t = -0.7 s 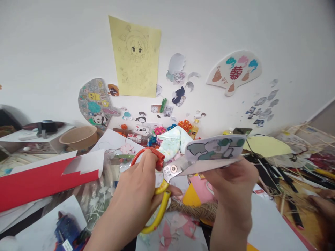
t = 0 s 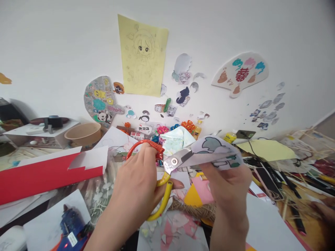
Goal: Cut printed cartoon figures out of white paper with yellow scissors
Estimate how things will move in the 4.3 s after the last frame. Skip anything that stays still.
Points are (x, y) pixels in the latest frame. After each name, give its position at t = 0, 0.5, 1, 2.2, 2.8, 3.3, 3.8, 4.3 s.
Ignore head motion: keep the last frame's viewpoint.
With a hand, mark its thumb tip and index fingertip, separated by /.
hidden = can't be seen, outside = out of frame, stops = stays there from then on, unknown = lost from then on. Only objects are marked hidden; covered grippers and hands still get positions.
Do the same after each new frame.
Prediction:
white paper with printed green cartoon figure: (217, 151) (214, 151) (214, 151) (235, 150) (217, 152) (212, 152) (210, 150) (204, 151)
left hand: (176, 172)/(158, 161) (170, 170)/(155, 165) (165, 169)/(155, 168) (172, 178)/(160, 171) (174, 174)/(163, 168) (172, 171)/(157, 166) (168, 171)/(156, 166) (166, 172)/(154, 167)
right hand: (196, 158)/(198, 150) (195, 155)/(198, 148) (194, 154)/(198, 140) (213, 148)/(217, 141) (195, 149)/(202, 145) (192, 150)/(197, 155) (194, 150)/(194, 148) (190, 158)/(189, 156)

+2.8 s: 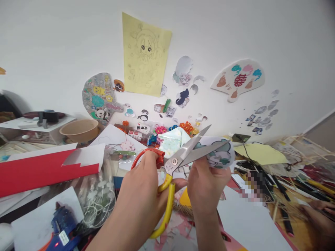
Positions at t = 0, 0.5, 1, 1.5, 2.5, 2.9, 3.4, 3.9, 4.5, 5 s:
scissors with yellow and red handles: (173, 163) (171, 161) (169, 161) (167, 161) (168, 164) (168, 167) (168, 168) (168, 171) stops
white paper with printed green cartoon figure: (215, 152) (210, 152) (208, 150) (203, 151) (206, 154) (209, 155) (209, 155) (210, 158) (212, 158) (215, 157)
left hand: (173, 173)/(162, 167) (170, 170)/(156, 165) (166, 170)/(155, 165) (165, 171)/(152, 165) (167, 173)/(154, 166) (164, 175)/(151, 172) (166, 178)/(153, 168) (158, 179)/(150, 173) (161, 179)/(153, 174) (171, 178)/(156, 171)
right hand: (194, 149)/(200, 145) (191, 150)/(195, 155) (192, 149)/(193, 148) (189, 157)/(188, 156) (196, 156)/(191, 155) (195, 160)/(195, 161) (193, 165)/(195, 165) (193, 168)/(197, 165) (194, 166)/(197, 165) (196, 165)/(200, 158)

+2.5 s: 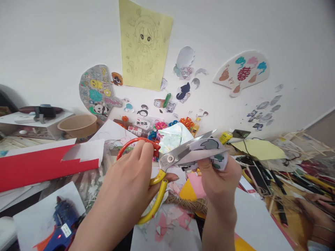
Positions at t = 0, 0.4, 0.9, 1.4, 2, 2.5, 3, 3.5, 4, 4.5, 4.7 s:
scissors with yellow and red handles: (169, 160) (169, 163) (169, 164) (169, 166) (170, 166) (171, 166) (174, 162) (174, 161) (174, 161) stops
white paper with printed green cartoon figure: (208, 149) (211, 151) (211, 150) (212, 153) (214, 154) (217, 153) (224, 152) (220, 151) (220, 151) stops
left hand: (168, 168)/(154, 162) (164, 170)/(151, 167) (166, 174)/(153, 164) (158, 174)/(150, 168) (161, 174)/(153, 169) (172, 174)/(156, 167) (176, 172)/(158, 168) (178, 169)/(160, 167) (175, 169)/(159, 169) (174, 172)/(157, 170) (173, 174)/(159, 166)
right hand: (197, 151)/(192, 151) (196, 155)/(196, 157) (194, 161)/(196, 161) (194, 164)/(199, 161) (196, 162)/(198, 161) (197, 161)/(201, 154) (199, 154)/(202, 152) (194, 151)/(196, 155) (194, 152)/(197, 154) (200, 155)/(206, 148) (201, 154)/(203, 152)

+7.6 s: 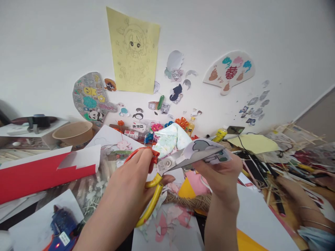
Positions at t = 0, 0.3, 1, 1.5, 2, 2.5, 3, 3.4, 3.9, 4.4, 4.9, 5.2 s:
scissors with yellow and red handles: (166, 165) (168, 162) (174, 169) (173, 172) (172, 172) (173, 173) (173, 178) (173, 180) (173, 182) (175, 186) (175, 194) (176, 199)
white paper with printed green cartoon figure: (206, 150) (212, 149) (230, 172) (231, 176) (231, 175) (234, 177) (235, 178) (240, 182) (245, 188) (249, 189) (259, 198) (261, 201)
left hand: (166, 170)/(150, 173) (166, 171)/(149, 173) (177, 185)/(163, 167) (170, 186)/(158, 171) (166, 187)/(159, 166) (171, 187)/(159, 174) (180, 190)/(155, 182) (179, 191)/(152, 185) (174, 190)/(150, 192) (173, 193)/(151, 194) (177, 199)/(150, 201) (179, 203)/(150, 206)
right hand: (190, 157)/(192, 154) (195, 155)/(197, 153) (205, 176)/(206, 185) (206, 182)/(206, 193) (203, 181)/(206, 192) (204, 182)/(209, 197) (206, 183)/(212, 193) (209, 185)/(215, 196) (214, 190)/(220, 205) (217, 192)/(225, 212) (225, 203)/(233, 222) (228, 204)/(239, 234)

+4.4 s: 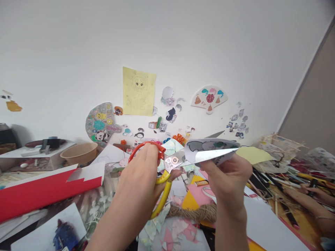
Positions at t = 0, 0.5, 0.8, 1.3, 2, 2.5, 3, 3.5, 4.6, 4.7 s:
left hand: (173, 168)/(158, 167) (175, 168)/(158, 170) (176, 168)/(158, 171) (174, 171)/(158, 173) (174, 172)/(158, 172) (166, 174)/(157, 167) (170, 171)/(160, 166) (180, 170)/(161, 168) (175, 169)/(161, 170) (175, 168)/(161, 170)
right hand: (197, 155)/(202, 163) (201, 157)/(206, 167) (203, 158)/(209, 171) (204, 160)/(209, 171) (204, 161)/(209, 171) (203, 155)/(205, 166) (200, 159)/(202, 166) (203, 159)/(204, 167) (202, 159)/(214, 179) (202, 159)/(214, 180)

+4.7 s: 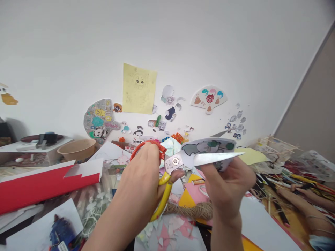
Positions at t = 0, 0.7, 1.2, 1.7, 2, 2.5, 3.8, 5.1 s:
white paper with printed green cartoon figure: (210, 148) (210, 148) (207, 148) (203, 146) (200, 146) (201, 146) (201, 147) (198, 144)
left hand: (174, 165)/(160, 166) (172, 166)/(161, 166) (174, 165)/(161, 167) (166, 168)/(160, 166) (167, 166)/(159, 162) (170, 165)/(159, 164) stops
right hand: (201, 156)/(212, 176) (198, 154)/(198, 165) (194, 153)/(195, 156) (195, 151)/(196, 152) (193, 151)/(195, 149) (194, 153)/(197, 149) (197, 153)/(199, 158) (194, 153)/(195, 154)

